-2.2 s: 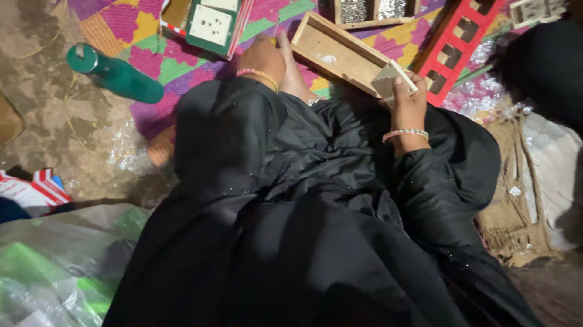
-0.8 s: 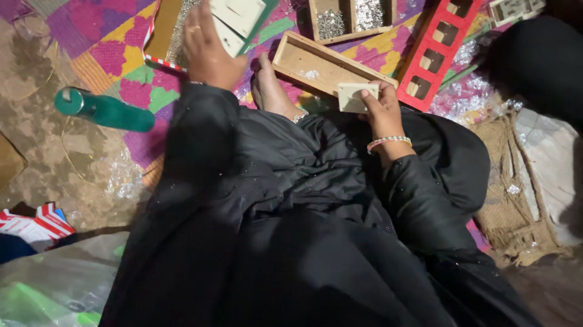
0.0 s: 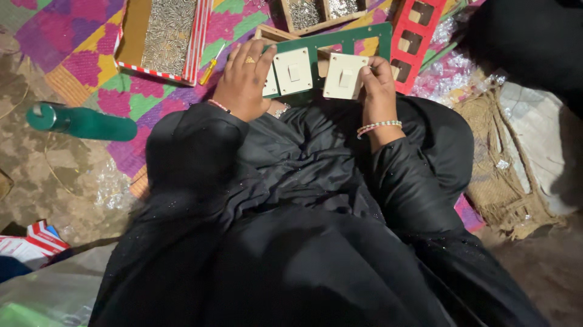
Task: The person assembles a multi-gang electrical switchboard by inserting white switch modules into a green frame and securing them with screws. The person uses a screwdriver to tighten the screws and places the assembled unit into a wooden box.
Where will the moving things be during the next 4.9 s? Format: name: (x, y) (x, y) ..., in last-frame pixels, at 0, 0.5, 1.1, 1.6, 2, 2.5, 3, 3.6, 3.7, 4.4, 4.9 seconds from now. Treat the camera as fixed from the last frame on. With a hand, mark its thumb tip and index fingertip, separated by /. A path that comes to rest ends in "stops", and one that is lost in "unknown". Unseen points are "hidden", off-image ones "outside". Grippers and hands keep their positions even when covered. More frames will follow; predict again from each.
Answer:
green switchboard frame with socket and switch: (317, 60) (320, 72) (316, 73) (322, 87) (322, 82) (320, 76) (320, 79) (327, 83) (326, 84) (325, 81) (342, 66)
white switch module: (345, 76) (344, 77) (349, 75) (340, 96) (336, 87) (333, 78) (331, 82) (335, 89) (334, 89) (328, 86) (348, 75)
left hand: (272, 95)/(272, 47) (281, 104)/(279, 54) (278, 105)/(277, 55) (271, 108)/(287, 64) (270, 106)/(285, 63) (280, 111)/(279, 58) (281, 114)/(283, 60) (273, 109)/(287, 63) (275, 110)/(286, 63) (260, 68)/(239, 28) (181, 62)/(174, 56)
right hand: (366, 69)/(364, 65) (364, 66)/(361, 65) (357, 81)/(368, 63) (338, 90)/(343, 79) (337, 81)/(338, 64) (334, 109)/(348, 44) (340, 105)/(334, 55) (332, 108)/(328, 58) (333, 107)/(327, 61) (329, 108)/(331, 64) (343, 96)/(360, 55)

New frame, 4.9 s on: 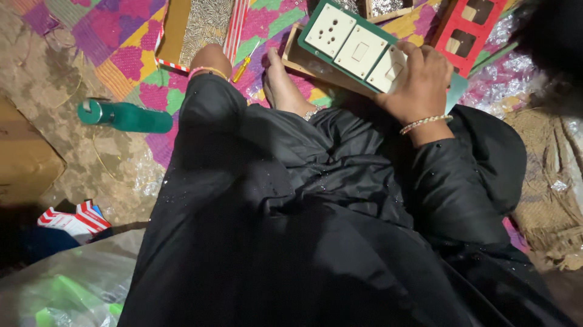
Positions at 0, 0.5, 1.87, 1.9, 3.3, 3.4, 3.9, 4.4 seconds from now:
green switchboard frame with socket and switch: (383, 60) (379, 62) (365, 77) (366, 76) (361, 86) stops
white switch module: (388, 70) (386, 71) (373, 82) (373, 81) (366, 90) stops
red-and-white striped box of screws: (204, 27) (227, 32) (263, 25) stops
left hand: (224, 59)/(218, 53) (244, 67)/(242, 66) (238, 56)/(233, 54) (238, 54)/(233, 52) (322, 61)/(319, 66) (323, 64)/(321, 67) (327, 68)/(324, 70) (319, 86)/(328, 66)
right hand: (382, 92)/(403, 48) (376, 94)/(396, 49) (369, 106)/(376, 62) (369, 106)/(376, 62) (366, 111)/(368, 73) stops

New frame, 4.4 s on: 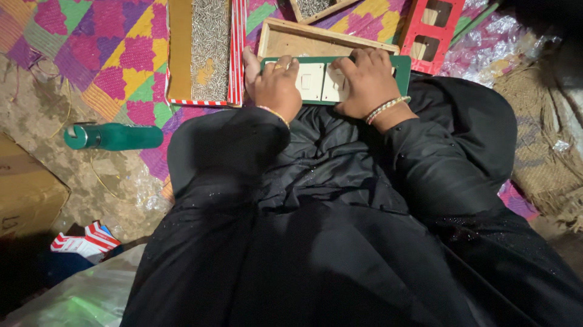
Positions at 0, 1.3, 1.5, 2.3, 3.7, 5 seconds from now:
left hand: (292, 85)/(298, 63) (289, 86)/(299, 66) (274, 72)/(279, 59) (215, 76)/(215, 77) (244, 61)/(252, 59) (213, 44)/(219, 39)

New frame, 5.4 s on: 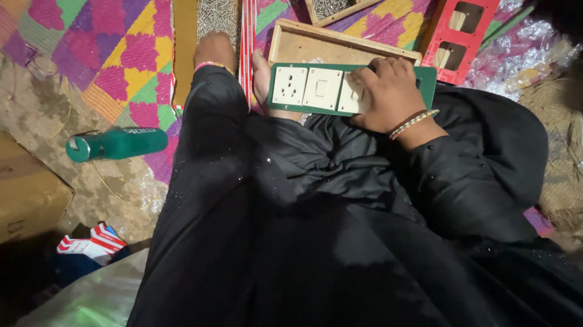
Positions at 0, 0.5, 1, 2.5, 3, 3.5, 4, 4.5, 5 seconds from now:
left hand: (224, 43)/(222, 40) (231, 46)/(235, 39) (298, 97)/(298, 95) (223, 62)/(217, 62) (222, 71)/(218, 71) (223, 68)/(223, 69) (230, 61)/(228, 60) (301, 67)/(309, 61) (322, 62)/(323, 54)

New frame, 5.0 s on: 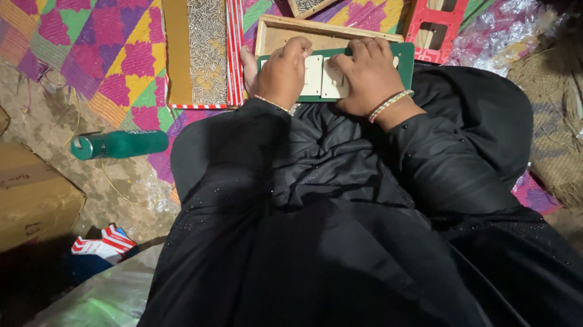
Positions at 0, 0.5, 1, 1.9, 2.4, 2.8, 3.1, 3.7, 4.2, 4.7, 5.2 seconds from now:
left hand: (304, 52)/(304, 44) (315, 57)/(311, 56) (311, 75)/(317, 54) (220, 69)/(215, 71) (217, 60)/(213, 65) (221, 45)/(217, 49) (243, 47)/(238, 50) (273, 55)/(267, 43) (308, 82)/(304, 80) (315, 91)/(312, 89) (315, 99)/(311, 100)

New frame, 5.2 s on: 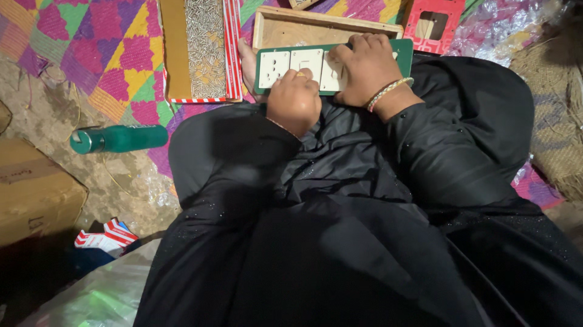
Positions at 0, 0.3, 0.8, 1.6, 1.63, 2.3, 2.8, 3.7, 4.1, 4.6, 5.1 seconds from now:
green switchboard frame with socket and switch: (332, 70) (332, 68) (332, 70) (332, 74) (332, 74) (320, 61) (321, 65) stops
left hand: (314, 92)/(311, 94) (253, 51)/(247, 52) (212, 67)/(206, 73) (206, 56)/(204, 61) (205, 55)/(204, 61) (280, 43)/(278, 34) (309, 51)/(304, 48) (309, 68)/(316, 48) (305, 70)/(319, 47) stops
right hand: (337, 97)/(335, 55) (337, 100)/(334, 55) (338, 102)/(334, 52) (348, 108)/(340, 44) (347, 108)/(340, 42) (337, 88)/(330, 37) (340, 90)/(334, 52) (339, 90)/(334, 54) (339, 90)/(335, 56) stops

